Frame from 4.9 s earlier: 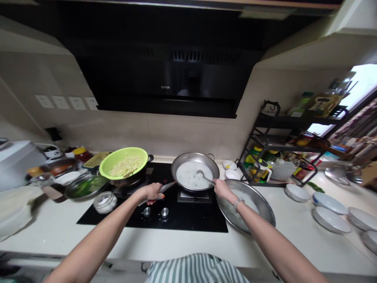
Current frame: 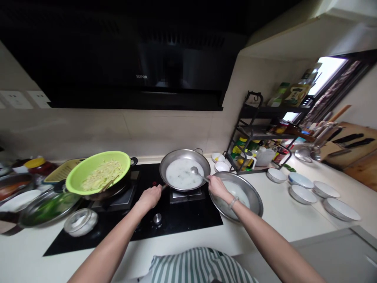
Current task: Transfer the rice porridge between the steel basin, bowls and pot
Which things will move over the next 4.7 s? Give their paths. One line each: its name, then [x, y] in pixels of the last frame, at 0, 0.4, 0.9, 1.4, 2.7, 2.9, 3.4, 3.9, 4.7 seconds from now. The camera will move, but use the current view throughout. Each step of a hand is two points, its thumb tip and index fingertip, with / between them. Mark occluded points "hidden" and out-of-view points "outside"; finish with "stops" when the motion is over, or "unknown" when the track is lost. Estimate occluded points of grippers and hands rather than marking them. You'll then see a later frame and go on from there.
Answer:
long-handled steel ladle: hidden [201, 175] [202, 178] [229, 182] [204, 170] [202, 173] [203, 174] [209, 177] [246, 196]

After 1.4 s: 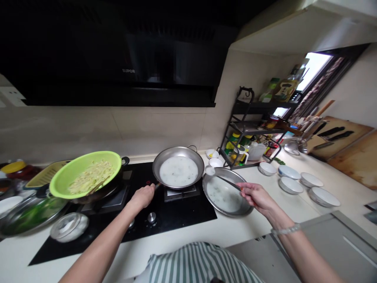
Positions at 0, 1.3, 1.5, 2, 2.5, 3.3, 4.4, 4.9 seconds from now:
long-handled steel ladle: [221, 178] [198, 167] [196, 170] [197, 171] [203, 174] [239, 190] [195, 174] [198, 175]
right hand: [241, 191]/[235, 186] [209, 178]/[204, 174] [205, 177]/[201, 175] [211, 178]/[207, 175] [221, 182]/[217, 179] [258, 220]/[248, 204] [206, 179]/[205, 177] [212, 181]/[210, 178]

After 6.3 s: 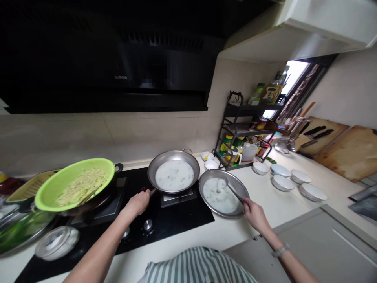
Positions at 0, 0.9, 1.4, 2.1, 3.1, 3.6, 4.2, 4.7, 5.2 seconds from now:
long-handled steel ladle: [231, 189] [198, 177] [192, 179] [193, 181] [239, 184] [209, 175] [191, 181] stops
right hand: [246, 204]/[240, 199] [211, 185]/[205, 184] [203, 184]/[200, 183] [211, 187]/[208, 184] [256, 215]/[248, 202] [225, 188]/[219, 183] [205, 184]/[201, 183] [207, 186]/[204, 183] [209, 188]/[206, 185]

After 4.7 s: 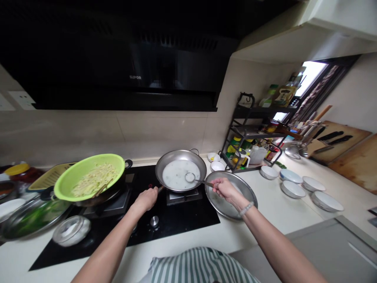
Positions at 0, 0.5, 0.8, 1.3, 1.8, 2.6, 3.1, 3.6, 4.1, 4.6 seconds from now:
long-handled steel ladle: [199, 181] [201, 182] [207, 180] [238, 192] [248, 188] [200, 175] [197, 180] [200, 181] [217, 181] [241, 191]
right hand: [214, 187]/[212, 184] [216, 189]/[214, 186] [225, 188]/[221, 185] [255, 202]/[249, 199] [265, 217]/[257, 205] [211, 184]/[206, 182] [212, 186]/[208, 183] [217, 188]/[213, 185] [238, 192]/[233, 188] [258, 210]/[250, 201]

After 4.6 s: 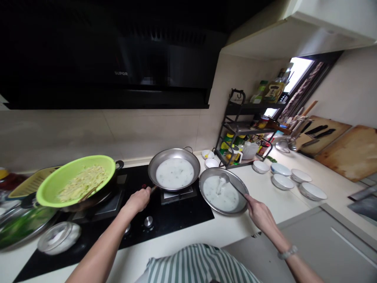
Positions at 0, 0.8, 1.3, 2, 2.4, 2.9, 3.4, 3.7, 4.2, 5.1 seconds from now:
long-handled steel ladle: [233, 186] [210, 177] [185, 179] [195, 179] [195, 178] [219, 180] [243, 183] [239, 195] [200, 177] [191, 180]
right hand: [250, 203]/[242, 196] [227, 190]/[223, 186] [197, 185]/[193, 184] [209, 186]/[205, 183] [211, 186]/[208, 184] [238, 192]/[234, 188] [258, 205]/[252, 196] [252, 211]/[247, 205] [215, 186]/[210, 184] [207, 184]/[203, 182]

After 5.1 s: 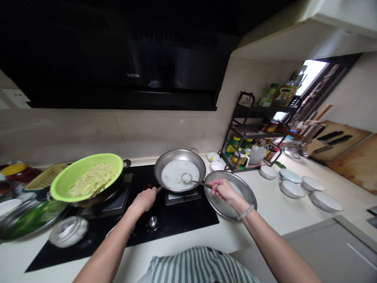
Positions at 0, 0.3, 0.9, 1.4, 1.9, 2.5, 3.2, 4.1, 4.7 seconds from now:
long-handled steel ladle: [197, 182] [199, 182] [205, 181] [233, 191] [245, 188] [214, 178] [197, 177] [204, 179] [206, 179]
right hand: [213, 187]/[210, 185] [216, 188]/[212, 185] [222, 188]/[218, 185] [250, 202]/[245, 198] [260, 217]/[253, 205] [230, 192]/[226, 187] [208, 182]/[204, 181] [219, 186]/[216, 183] [221, 187]/[218, 184]

